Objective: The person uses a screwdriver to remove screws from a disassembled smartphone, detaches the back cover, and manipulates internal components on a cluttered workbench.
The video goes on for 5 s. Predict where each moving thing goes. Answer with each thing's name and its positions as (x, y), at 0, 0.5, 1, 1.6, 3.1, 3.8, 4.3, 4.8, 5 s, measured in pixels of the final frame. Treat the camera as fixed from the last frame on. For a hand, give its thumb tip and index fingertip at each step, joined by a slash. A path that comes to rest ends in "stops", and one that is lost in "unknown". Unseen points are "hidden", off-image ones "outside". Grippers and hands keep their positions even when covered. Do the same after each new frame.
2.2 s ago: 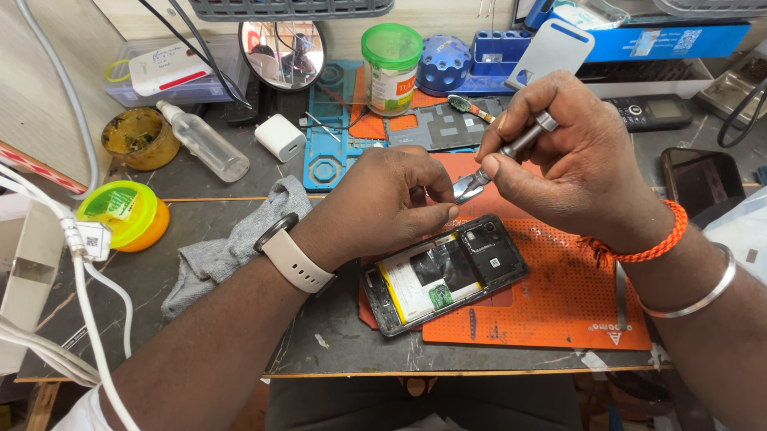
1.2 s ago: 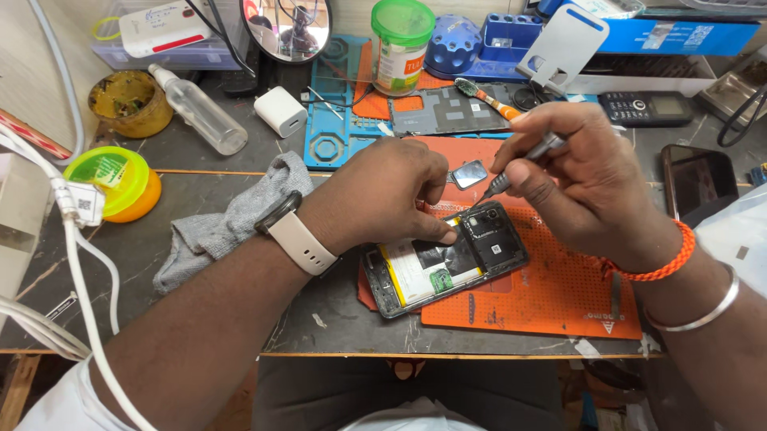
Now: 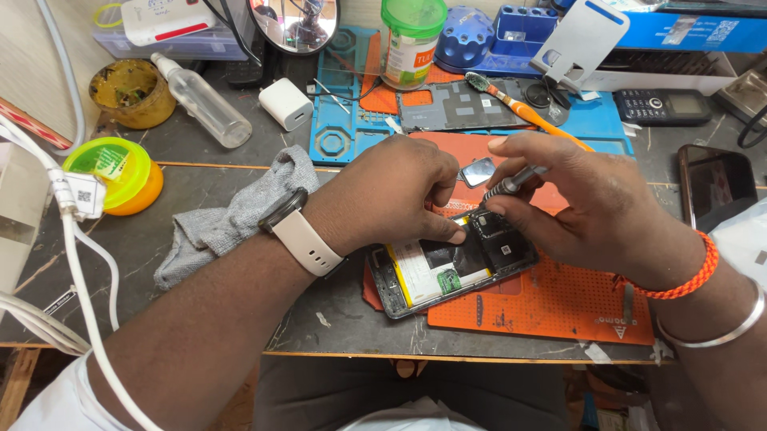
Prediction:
silver precision screwdriver: (508, 186) (537, 165) (548, 159) (545, 160) (532, 173) (522, 182) (506, 189) stops
left hand: (456, 245)/(428, 206) (472, 225)/(472, 204) (468, 208)/(466, 199) (472, 207)/(466, 197) (459, 227)/(440, 205) (459, 228)/(441, 207) (456, 224)/(437, 207) (453, 228)/(426, 207) (456, 229)/(421, 208)
right hand: (497, 208)/(500, 145) (511, 188)/(537, 114) (525, 177)/(557, 106) (519, 180)/(548, 109) (515, 191)/(521, 131) (501, 202)/(507, 141) (509, 213)/(491, 142) (482, 215)/(478, 140) (480, 210)/(485, 142)

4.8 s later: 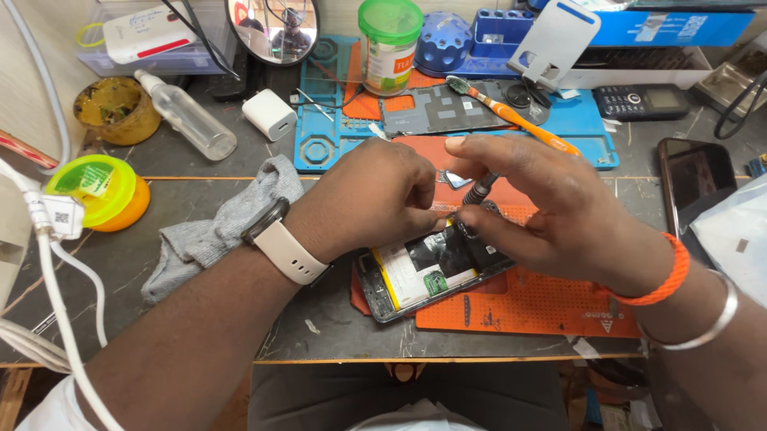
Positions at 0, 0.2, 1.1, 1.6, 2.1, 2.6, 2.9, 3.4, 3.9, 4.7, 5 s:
silver precision screwdriver: (482, 188) (488, 190) (484, 189) (493, 179) (497, 161) (532, 154) (513, 183) (509, 184) (528, 136) (474, 169) (502, 151)
small black camera lens cover: (457, 178) (457, 178) (457, 178) (457, 178) (462, 176) (486, 193) (486, 224) (477, 221) (428, 101) (425, 105) (416, 112)
left hand: (440, 228)/(413, 209) (443, 229)/(408, 210) (440, 227)/(405, 212) (441, 229)/(407, 214) (439, 230)/(405, 213) (442, 228)/(411, 210) (443, 229)/(414, 210) (449, 232)/(415, 211) (415, 104)/(403, 123) (417, 100)/(406, 122) (417, 111)/(395, 129)
right hand: (465, 215)/(455, 142) (465, 210)/(464, 143) (462, 225)/(465, 148) (473, 210)/(478, 138) (475, 190)/(475, 159) (496, 180)/(492, 175) (481, 216)/(492, 203) (478, 215)/(496, 208) (535, 126)/(523, 129) (473, 181)/(476, 157) (504, 159)/(514, 131)

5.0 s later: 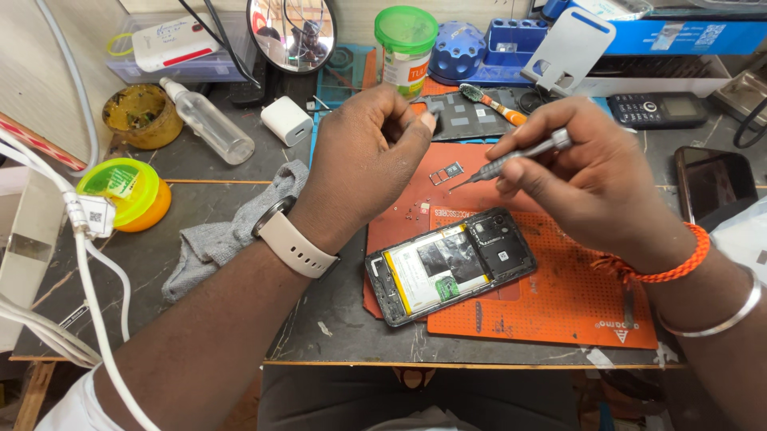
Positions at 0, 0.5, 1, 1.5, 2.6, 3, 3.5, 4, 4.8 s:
silver precision screwdriver: (513, 160) (542, 136) (536, 144) (537, 147) (550, 194) (546, 197) (538, 201) (543, 201) (538, 204)
small black camera lens cover: (429, 122) (432, 172) (429, 170) (430, 171) (436, 190) (435, 189) (452, 186) (455, 182) (468, 195)
left hand: (430, 121)/(408, 138) (459, 185)/(456, 175) (457, 184)/(446, 178) (456, 190)/(448, 175) (458, 216)/(448, 197) (459, 214)/(448, 197) (461, 209)/(469, 177) (463, 208)/(457, 170) (478, 226)/(464, 181)
right hand: (515, 168)/(525, 140) (548, 142)/(566, 113) (539, 149)/(558, 120) (540, 153)/(560, 121) (534, 208)/(541, 187) (529, 218)/(533, 193) (522, 235)/(525, 175) (540, 231)/(520, 173) (530, 241)/(517, 186)

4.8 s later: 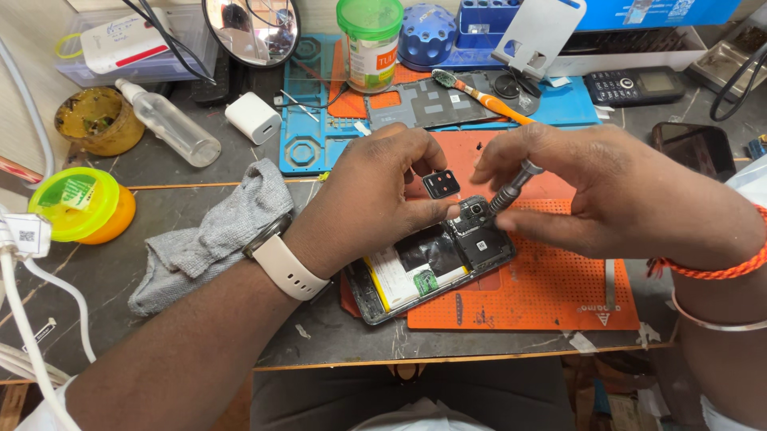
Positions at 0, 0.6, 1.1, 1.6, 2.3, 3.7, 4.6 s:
silver precision screwdriver: (511, 190) (530, 167) (529, 171) (526, 176) (521, 190) (527, 181) (521, 188)
small black camera lens cover: (441, 184) (446, 191) (442, 197) (440, 200) (440, 199) (455, 201) (470, 206)
left hand: (453, 216)/(436, 170) (461, 229)/(444, 178) (454, 232)/(440, 186) (452, 235)/(438, 188) (451, 233)/(439, 187) (468, 243)/(453, 192) (480, 250)/(465, 192)
right hand: (505, 229)/(488, 172) (532, 190)/(521, 150) (520, 195)/(510, 157) (527, 210)/(513, 166) (508, 217)/(508, 177) (534, 210)/(537, 169) (525, 216)/(529, 181)

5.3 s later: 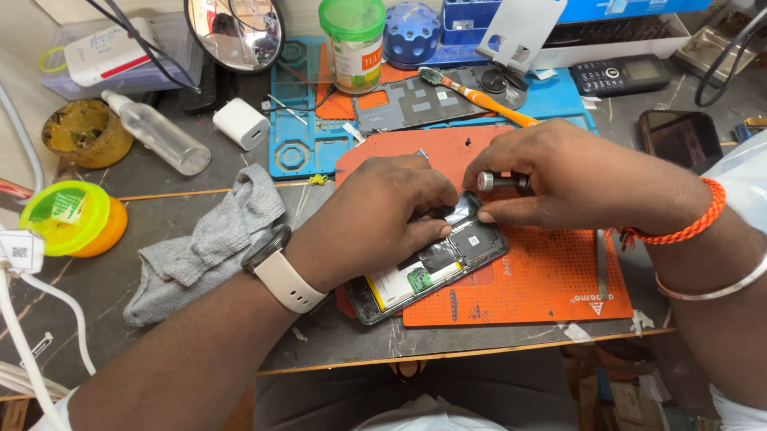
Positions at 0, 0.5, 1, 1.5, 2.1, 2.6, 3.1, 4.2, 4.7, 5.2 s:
silver precision screwdriver: (502, 182) (498, 191) (499, 202) (498, 198) (500, 187) (515, 178) (543, 101) (479, 119) (487, 121) (490, 121)
left hand: (447, 232)/(452, 205) (450, 230)/(453, 207) (449, 230)/(446, 217) (452, 235)/(448, 215) (455, 239)/(445, 220) (451, 242)/(442, 226) (389, 154)/(373, 146) (410, 172)/(410, 154) (413, 167)/(417, 156) (416, 166)/(418, 155)
right hand: (479, 221)/(468, 187) (482, 231)/(473, 199) (502, 222)/(472, 203) (499, 218)/(470, 199) (504, 206)/(480, 196) (487, 202)/(478, 187) (517, 88)/(507, 91) (483, 130)/(492, 99) (489, 132)/(500, 102) (489, 138)/(503, 104)

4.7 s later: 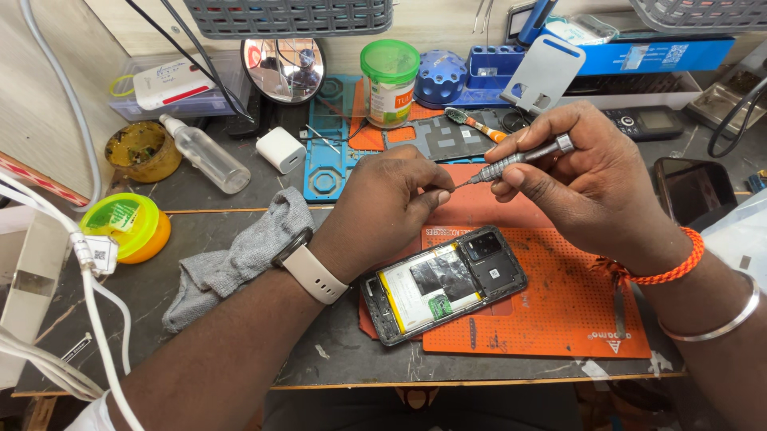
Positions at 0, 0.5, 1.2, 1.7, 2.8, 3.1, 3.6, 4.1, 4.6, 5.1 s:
silver precision screwdriver: (515, 163) (519, 163) (533, 180) (521, 190) (502, 203) (502, 201) (506, 201) (516, 200) (528, 171) (527, 171)
left hand: (444, 200)/(448, 190) (447, 199)/(449, 189) (445, 210)/(437, 194) (445, 210)/(440, 195) (415, 217)/(414, 208) (420, 216)/(417, 214) (425, 188)/(416, 180) (448, 195)/(445, 168) (451, 198)/(448, 169) (452, 199)/(451, 171)
right hand: (518, 173)/(529, 147) (518, 178)/(531, 149) (524, 186)/(535, 155) (513, 197)/(516, 170) (489, 235)/(491, 178) (489, 235)/(486, 179) (497, 227)/(500, 184) (504, 224)/(496, 176) (509, 191)/(532, 139) (506, 191)/(530, 137)

